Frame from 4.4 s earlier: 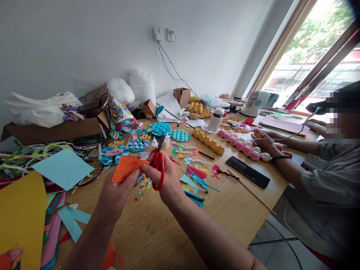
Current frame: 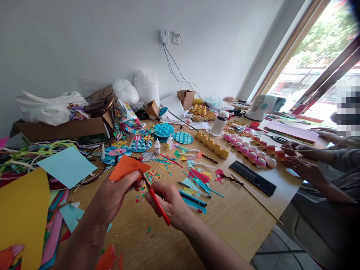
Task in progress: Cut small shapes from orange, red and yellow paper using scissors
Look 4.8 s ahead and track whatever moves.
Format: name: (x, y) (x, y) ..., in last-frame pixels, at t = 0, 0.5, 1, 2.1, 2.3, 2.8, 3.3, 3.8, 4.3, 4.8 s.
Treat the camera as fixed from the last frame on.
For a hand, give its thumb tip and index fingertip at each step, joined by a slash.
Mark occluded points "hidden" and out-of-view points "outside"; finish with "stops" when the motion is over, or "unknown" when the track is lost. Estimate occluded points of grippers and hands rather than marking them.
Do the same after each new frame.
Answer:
orange paper with fish outline: (128, 168) (129, 169) (130, 168) (134, 170) stops

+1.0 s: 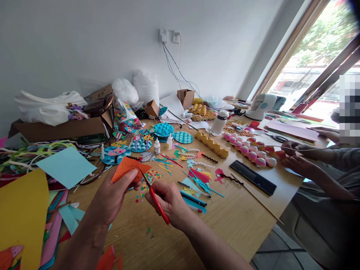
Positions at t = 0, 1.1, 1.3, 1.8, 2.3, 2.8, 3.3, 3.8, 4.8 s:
left hand: (139, 170)/(138, 176) (141, 171)/(140, 177) (141, 172)/(139, 177) (143, 174)/(140, 179) (142, 173)/(139, 178) (142, 173)/(141, 177) (140, 173)/(140, 183) (140, 172)/(135, 183) (142, 172)/(136, 180)

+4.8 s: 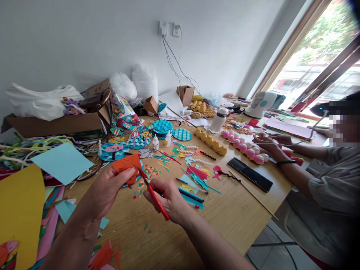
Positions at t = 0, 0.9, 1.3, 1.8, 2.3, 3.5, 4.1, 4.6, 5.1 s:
orange paper with fish outline: (128, 167) (133, 160) (134, 160) (133, 161) (133, 163) (136, 161) (137, 165) (138, 168) (137, 169)
left hand: (138, 169)/(133, 177) (137, 166)/(134, 172) (138, 167)/(133, 174) (136, 168)/(130, 177) (133, 167)/(126, 179) (136, 163)/(132, 169) (145, 170)/(138, 174) (145, 168)/(142, 171) (143, 169)/(140, 176)
right hand: (142, 193)/(154, 200) (143, 192)/(154, 199) (142, 193)/(154, 201) (141, 194)/(155, 202) (139, 197)/(155, 203) (146, 188)/(148, 200) stops

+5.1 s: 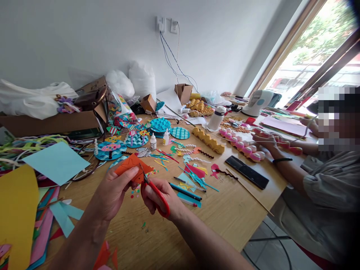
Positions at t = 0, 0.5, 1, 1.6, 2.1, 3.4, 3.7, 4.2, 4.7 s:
orange paper with fish outline: (134, 169) (134, 168) (134, 168) (133, 169) (131, 170) (122, 175) (127, 168) stops
left hand: (140, 168)/(136, 175) (140, 168)/(137, 174) (142, 168)/(137, 176) (138, 169)/(135, 177) (136, 169)/(131, 176) (130, 175)/(125, 183) (133, 167)/(129, 178) (134, 171)/(129, 181) (134, 171)/(127, 181)
right hand: (144, 187)/(149, 200) (144, 187)/(147, 198) (141, 187)/(146, 198) (140, 187)/(146, 199) (138, 190)/(147, 200) (139, 196)/(153, 203) (139, 193)/(150, 199) (138, 194)/(151, 200) (136, 196)/(152, 200)

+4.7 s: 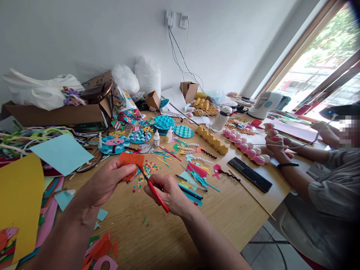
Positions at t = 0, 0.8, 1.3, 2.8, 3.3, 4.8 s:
orange paper with fish outline: (132, 164) (133, 160) (135, 164) (136, 166) (138, 166) (142, 168)
left hand: (139, 165)/(131, 175) (137, 162)/(131, 174) (142, 164)/(135, 173) (141, 164)/(142, 171) (143, 164)/(141, 172) (143, 164)/(142, 166)

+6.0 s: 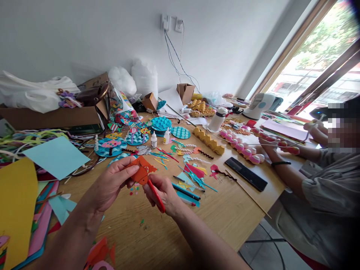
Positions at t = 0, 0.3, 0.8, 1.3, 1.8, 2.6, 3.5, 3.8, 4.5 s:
orange paper with fish outline: (142, 171) (142, 170) (144, 168) (144, 169) (144, 172) (142, 176) (134, 183) (132, 184) (130, 187)
left hand: (141, 166)/(142, 168) (142, 166)/(142, 171) (143, 165)/(142, 172) (142, 165)/(142, 173) (143, 167)/(143, 174) (145, 168)/(141, 176) (137, 174)/(139, 181) unknown
right hand: (138, 186)/(145, 194) (140, 183)/(143, 193) (140, 184)/(143, 193) (140, 183)/(143, 192) (141, 182)/(146, 193) (140, 182)/(142, 193) (136, 189)/(146, 198) (136, 190)/(148, 199) (134, 193)/(148, 199)

